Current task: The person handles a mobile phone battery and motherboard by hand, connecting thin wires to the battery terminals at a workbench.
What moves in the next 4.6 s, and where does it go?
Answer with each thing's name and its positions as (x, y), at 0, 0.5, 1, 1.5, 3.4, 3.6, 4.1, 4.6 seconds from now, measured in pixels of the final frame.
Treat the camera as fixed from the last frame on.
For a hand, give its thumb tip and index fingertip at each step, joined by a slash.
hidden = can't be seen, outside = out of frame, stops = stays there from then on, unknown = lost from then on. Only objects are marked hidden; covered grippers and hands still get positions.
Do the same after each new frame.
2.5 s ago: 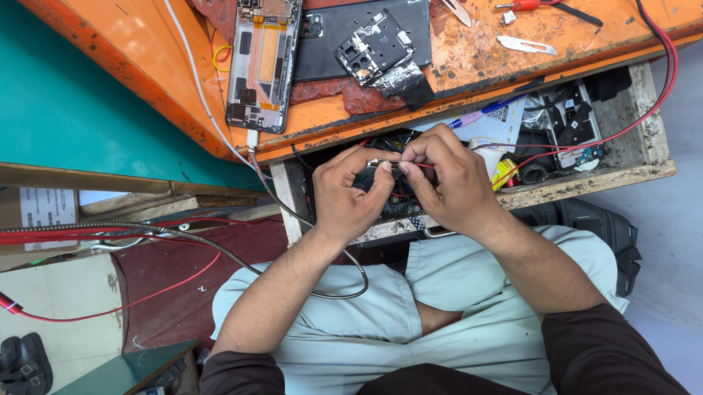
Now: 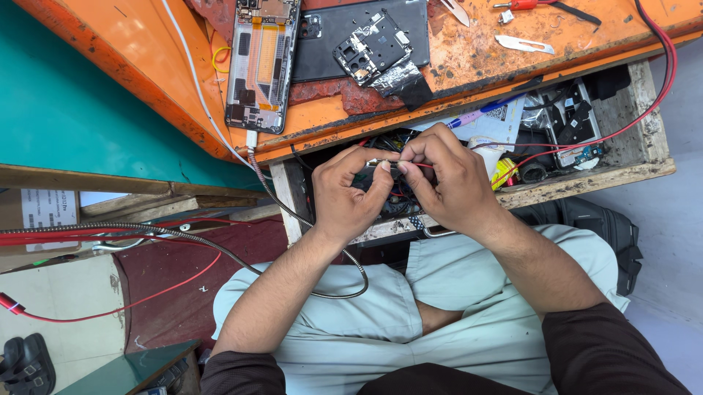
thin red and black wires: (570, 146) (570, 146) (570, 146) (569, 147) (562, 134) (584, 125) (561, 144) (567, 146)
right hand: (401, 166)/(409, 158) (402, 166)/(410, 158) (402, 166)/(410, 157) (401, 165)/(409, 158) outside (481, 129)/(487, 127) (409, 166)/(412, 157) (409, 165)/(416, 160)

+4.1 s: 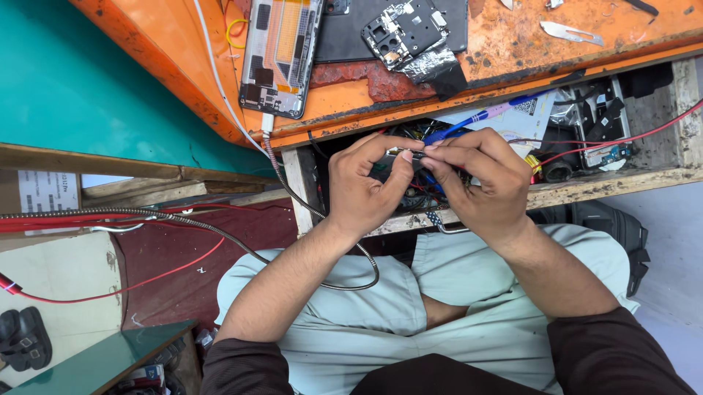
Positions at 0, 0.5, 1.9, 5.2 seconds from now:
right hand: (427, 159)/(432, 150) (427, 158)/(435, 153) (426, 162)/(432, 149) (679, 0)/outside

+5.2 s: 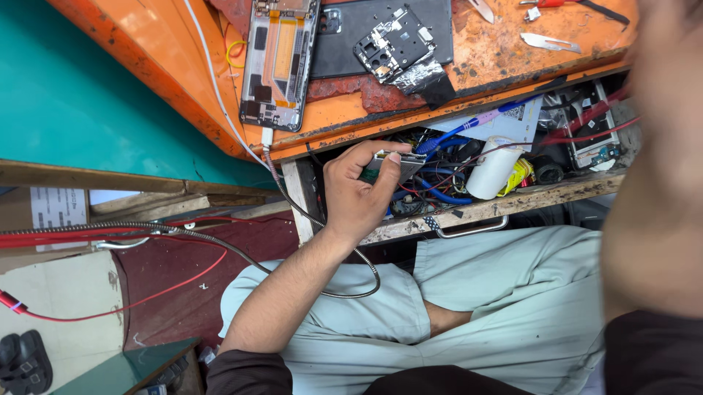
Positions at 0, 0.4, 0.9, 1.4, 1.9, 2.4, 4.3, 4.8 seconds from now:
left hand: (396, 154)/(404, 148) (399, 156)/(407, 150) (399, 162)/(408, 153) stops
right hand: (647, 3)/(649, 0) (427, 177)/(421, 160) (420, 166)/(423, 150) (420, 164)/(425, 157) stops

